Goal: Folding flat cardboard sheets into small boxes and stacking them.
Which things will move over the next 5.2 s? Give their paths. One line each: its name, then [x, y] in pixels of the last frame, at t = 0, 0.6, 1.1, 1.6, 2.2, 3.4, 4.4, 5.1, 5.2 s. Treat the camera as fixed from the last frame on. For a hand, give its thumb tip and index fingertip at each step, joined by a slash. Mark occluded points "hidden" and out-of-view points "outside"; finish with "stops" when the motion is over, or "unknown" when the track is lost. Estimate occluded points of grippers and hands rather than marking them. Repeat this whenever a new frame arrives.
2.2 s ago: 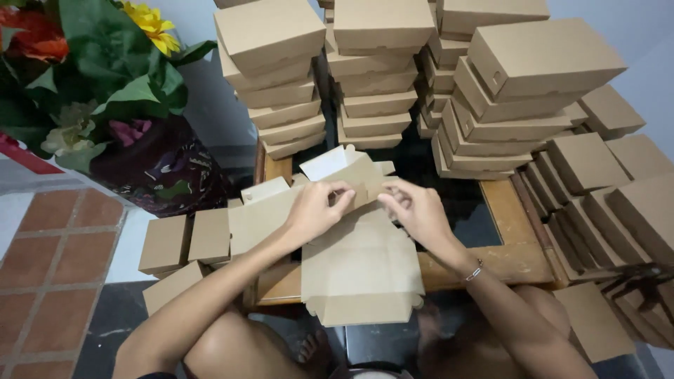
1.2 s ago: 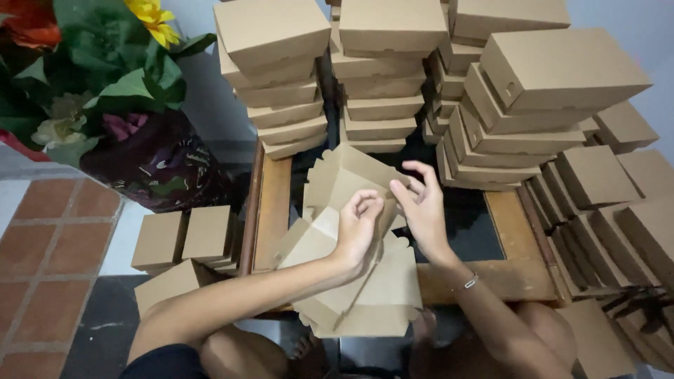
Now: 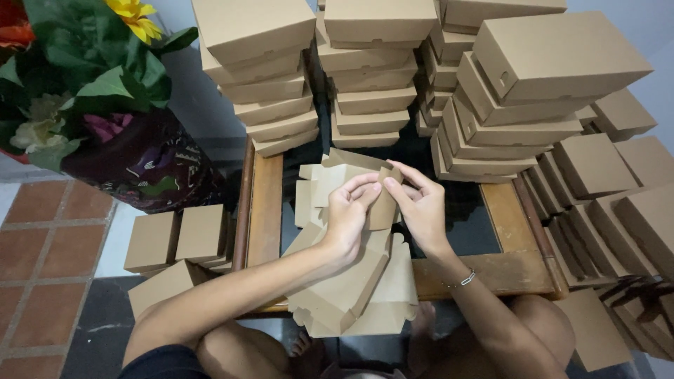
brown cardboard box blank: [345, 240] [345, 242] [346, 238] [335, 226] [329, 224] [323, 213] [314, 202] [316, 198] [316, 194]
left hand: [379, 185]/[380, 175] [379, 186]/[380, 176] [378, 181]/[379, 168] [390, 186]/[393, 169] [382, 190]/[390, 187] [406, 234]/[409, 227] [379, 180]/[387, 189] [379, 188]/[383, 190] [379, 188]/[385, 190]
right hand: [388, 181]/[389, 161] [389, 178]/[393, 159] [392, 178]/[394, 157] [390, 180]/[394, 163] [393, 180]/[393, 168] [397, 185]/[399, 161] [400, 187]/[402, 175] [409, 183]/[409, 170] [412, 181]/[413, 168]

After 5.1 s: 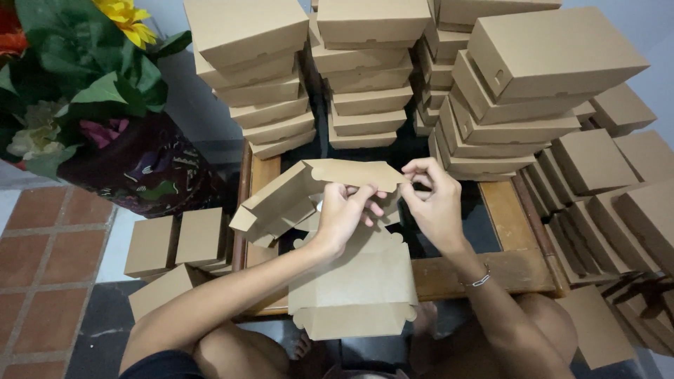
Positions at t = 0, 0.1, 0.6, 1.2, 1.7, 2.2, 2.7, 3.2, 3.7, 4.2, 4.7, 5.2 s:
brown cardboard box blank: [313, 200] [313, 197] [311, 193] [321, 181] [332, 170] [337, 164] [337, 173] [333, 179] [325, 183] [317, 183] [313, 189] [323, 183]
left hand: [376, 189]/[380, 191] [376, 189]/[382, 191] [377, 188]/[381, 189] [382, 192]/[382, 190] [374, 187]/[378, 184] [374, 188]/[373, 196] [373, 188]/[372, 197] [375, 191]/[379, 189] [376, 197]/[380, 196] [375, 199]/[379, 201] [339, 170]/[350, 185] [374, 203]/[371, 197]
right hand: [406, 184]/[406, 170] [409, 181]/[410, 169] [411, 176]/[410, 161] [394, 182]/[384, 171] [390, 187]/[395, 174] [395, 181]/[408, 175] [394, 181]/[406, 172] [393, 188]/[399, 169] [393, 188]/[389, 179] [386, 187]/[381, 177] [378, 203]/[383, 198] [381, 196]/[374, 191]

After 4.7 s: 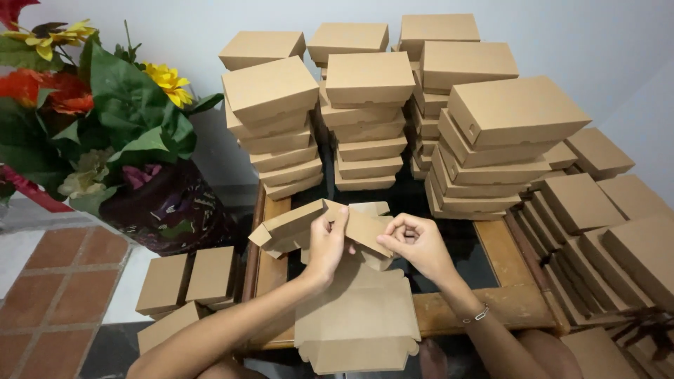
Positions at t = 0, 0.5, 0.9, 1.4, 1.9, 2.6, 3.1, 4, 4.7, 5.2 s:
brown cardboard box blank: [321, 226] [330, 220] [340, 223] [349, 228] [353, 229] [355, 232] [353, 232] [357, 239] stops
left hand: [344, 210]/[355, 223] [376, 238]/[374, 234] [389, 243]/[380, 240] [393, 221]/[368, 216] [381, 223]/[380, 215] [376, 223]/[374, 218] [371, 222]/[371, 214] [376, 226]/[377, 220] [371, 231]/[375, 228] [368, 228]/[369, 225]
right hand: [380, 239]/[384, 235] [381, 232]/[375, 226] [384, 228]/[381, 216] [387, 222]/[385, 217] [390, 217]/[383, 208] [386, 221]/[377, 206] [381, 225]/[371, 210] [387, 227]/[384, 213] [388, 228]/[383, 222] [382, 229]/[377, 221]

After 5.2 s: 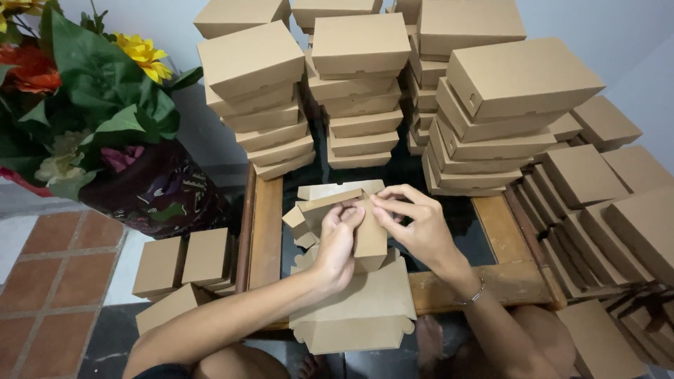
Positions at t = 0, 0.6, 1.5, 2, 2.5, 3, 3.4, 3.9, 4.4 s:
brown cardboard box blank: [348, 223] [347, 220] [348, 223] [353, 225] [353, 225] [369, 215] [369, 221] [370, 220] [356, 225]
left hand: [361, 207]/[362, 204] [369, 202]/[371, 196] [366, 201]/[369, 197] [376, 204]/[384, 206] [382, 208]/[383, 206] [375, 221]/[386, 225] [363, 224]/[375, 217] [371, 217]/[376, 208] [338, 173]/[359, 199]
right hand: [376, 208]/[370, 199] [381, 206]/[378, 193] [384, 214]/[380, 198] [378, 204]/[373, 195] [382, 204]/[372, 193] [440, 181]/[404, 163] [416, 184]/[400, 165] [402, 192]/[403, 168] [375, 215]/[374, 197]

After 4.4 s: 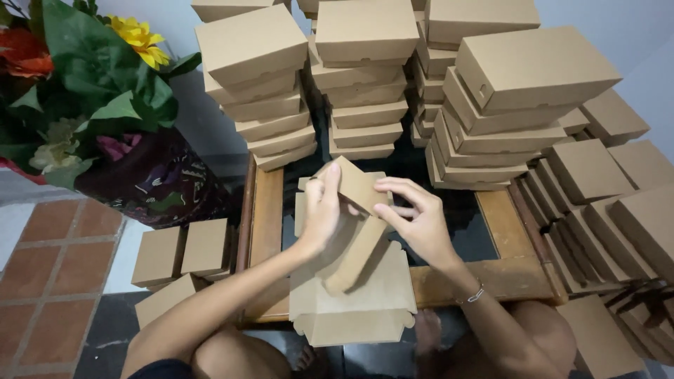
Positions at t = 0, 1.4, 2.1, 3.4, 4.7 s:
left hand: [338, 162]/[359, 190] [368, 196]/[370, 200] [367, 199]/[372, 206] [364, 174]/[367, 190] [375, 188]/[382, 206]
right hand: [375, 206]/[374, 188] [377, 201]/[384, 187] [381, 199]/[389, 190] [394, 187]/[395, 173] [393, 198]/[392, 170]

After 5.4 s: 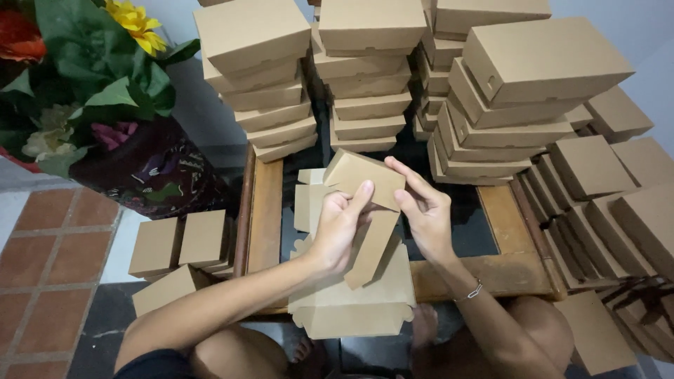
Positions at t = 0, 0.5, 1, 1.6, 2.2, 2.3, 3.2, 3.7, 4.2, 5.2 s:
brown cardboard box blank: [366, 211] [364, 203] [362, 197] [362, 183] [365, 184] [366, 184] [366, 203] [363, 207] [363, 209] [330, 180]
left hand: [382, 174]/[388, 195] [379, 181]/[391, 192] [336, 158]/[370, 172] [391, 192]/[369, 211] [384, 216]/[367, 230] [382, 213]/[367, 230] [376, 178]/[383, 186] [383, 188]/[385, 189] [388, 185]/[385, 181] [400, 200]/[389, 185]
right hand: [393, 190]/[391, 162] [389, 196]/[395, 166] [381, 200]/[390, 172] [391, 191]/[396, 173] [373, 208]/[374, 203] [374, 208]/[373, 204] [397, 194]/[401, 150] [391, 198]/[403, 153] [391, 196]/[404, 153] [376, 209]/[380, 183]

